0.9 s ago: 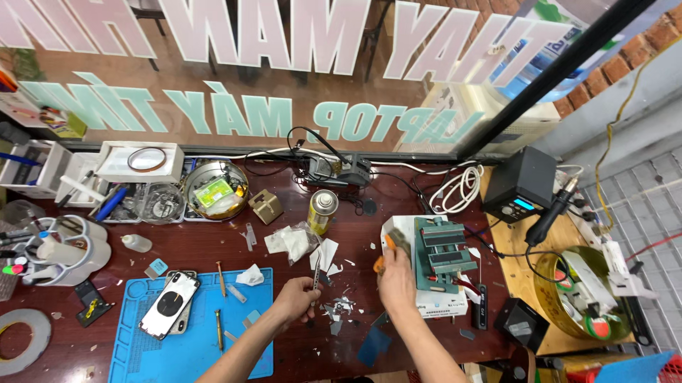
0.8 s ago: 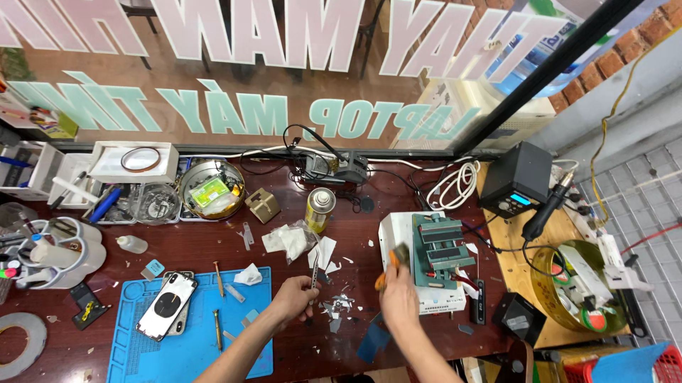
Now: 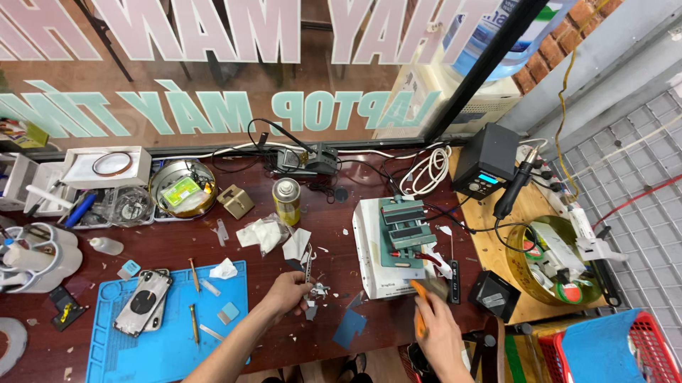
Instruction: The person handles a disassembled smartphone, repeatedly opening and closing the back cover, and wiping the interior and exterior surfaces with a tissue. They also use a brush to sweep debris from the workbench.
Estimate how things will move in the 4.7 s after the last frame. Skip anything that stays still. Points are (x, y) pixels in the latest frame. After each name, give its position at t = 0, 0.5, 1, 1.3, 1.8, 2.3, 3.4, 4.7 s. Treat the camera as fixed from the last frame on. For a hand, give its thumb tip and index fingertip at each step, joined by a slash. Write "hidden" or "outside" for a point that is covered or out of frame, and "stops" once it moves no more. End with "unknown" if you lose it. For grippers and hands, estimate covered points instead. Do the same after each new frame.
orange-handled brush: (423, 297) (356, 288) (363, 288) (366, 294) (360, 339) (303, 317) (337, 246) (337, 205)
metal tweezers: (308, 266) (303, 274) (295, 253) (312, 231) (318, 234) (260, 255) (288, 242) (240, 254)
left hand: (312, 284)/(317, 283) (313, 287)/(316, 289) (300, 259)/(303, 261) (309, 234)/(312, 227) (310, 234)/(312, 228) (280, 262)/(278, 259) (298, 252)/(299, 246) (245, 254)/(243, 250)
right hand: (414, 318)/(414, 293) (350, 300)/(351, 283) (360, 304)/(358, 287) (365, 313)/(365, 298) (355, 344)/(354, 338) (296, 309)/(291, 305) (332, 237)/(334, 235) (327, 199)/(333, 198)

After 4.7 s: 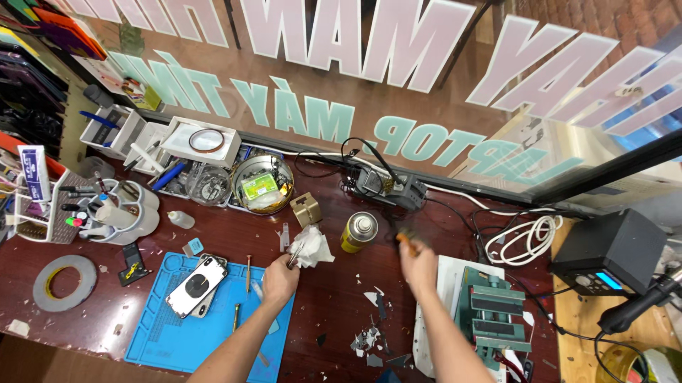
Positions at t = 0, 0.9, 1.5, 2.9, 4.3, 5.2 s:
orange-handled brush: (407, 242) (373, 268) (318, 313) (374, 327) (352, 291) (295, 304)
metal tweezers: (294, 256) (288, 260) (285, 272) (307, 308) (185, 282) (194, 282)
left hand: (299, 259)/(298, 253) (304, 265)/(291, 259) (294, 273)/(301, 270) (321, 302)/(323, 298) (195, 285)/(191, 279) (182, 308)/(198, 270)
right hand: (398, 232)/(404, 231) (373, 272)/(374, 262) (322, 320)/(314, 311) (392, 340)/(378, 341) (336, 314)/(331, 292) (315, 267)/(315, 235)

